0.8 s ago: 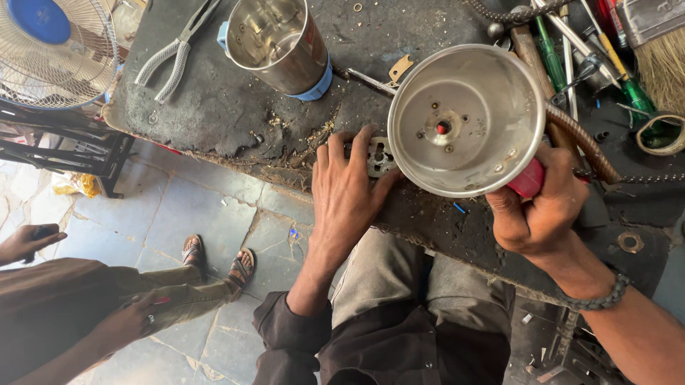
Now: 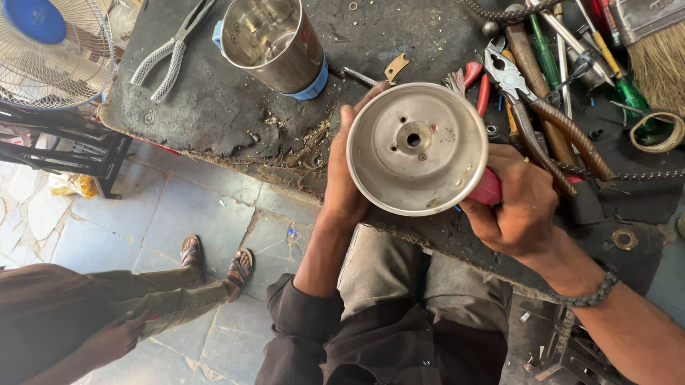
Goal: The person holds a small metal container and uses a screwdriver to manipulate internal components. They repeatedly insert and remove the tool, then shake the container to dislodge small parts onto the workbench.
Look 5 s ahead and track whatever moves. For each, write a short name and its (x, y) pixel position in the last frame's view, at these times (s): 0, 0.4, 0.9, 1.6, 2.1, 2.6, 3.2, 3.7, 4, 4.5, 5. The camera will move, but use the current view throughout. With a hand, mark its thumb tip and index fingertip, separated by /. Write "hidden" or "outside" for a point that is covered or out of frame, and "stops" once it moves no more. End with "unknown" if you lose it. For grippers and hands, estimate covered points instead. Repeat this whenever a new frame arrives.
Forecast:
steel mixer jar with red handle: (417, 149) (413, 146) (415, 144) (401, 158) (393, 163) (397, 169) (413, 170) stops
left hand: (347, 110)/(384, 88) (345, 128)/(387, 116) (350, 126)/(387, 116) (341, 133)/(377, 115) (329, 122)/(368, 92) (349, 128)/(369, 98) (358, 135)/(379, 102) (355, 139)/(379, 105) (356, 136)/(383, 108) (359, 135)/(377, 112) (356, 137)/(373, 115)
right hand: (453, 193)/(480, 158) (444, 180)/(468, 146) (451, 189)/(476, 156) (442, 193)/(464, 158) (441, 190)/(456, 156) (445, 180)/(468, 154) (465, 175)/(484, 146) (463, 182)/(484, 149) (464, 183)/(484, 150) (459, 191)/(482, 154) (455, 188)/(479, 153)

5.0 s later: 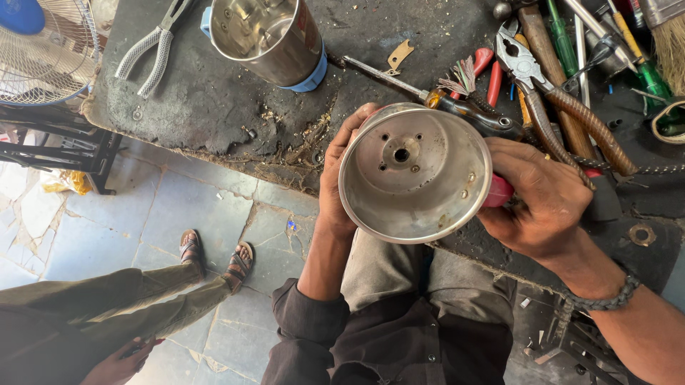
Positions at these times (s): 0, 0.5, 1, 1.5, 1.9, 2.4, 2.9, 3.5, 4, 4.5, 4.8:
steel mixer jar with red handle: (414, 173) (419, 172) (433, 165) (440, 166) (432, 164) (415, 168) (416, 164) (421, 170) (418, 152) (387, 137) (398, 156)
left hand: (354, 133)/(372, 109) (354, 133)/(370, 113) (360, 140)/(376, 108) (360, 136)/(379, 105) (354, 135)/(380, 102) (335, 131)/(368, 103) (333, 137)/(368, 103) (344, 138)/(376, 104) (322, 164)/(370, 97) (330, 177)/(359, 129) (348, 197)/(356, 103)
right hand: (461, 189)/(487, 151) (455, 200)/(482, 165) (458, 206)/(492, 169) (462, 209)/(498, 179) (455, 209)/(493, 175) (444, 202)/(477, 170) (445, 198)/(480, 174) (438, 209)/(473, 171) (426, 227)/(463, 158) (425, 227)/(438, 166) (476, 149)/(491, 126)

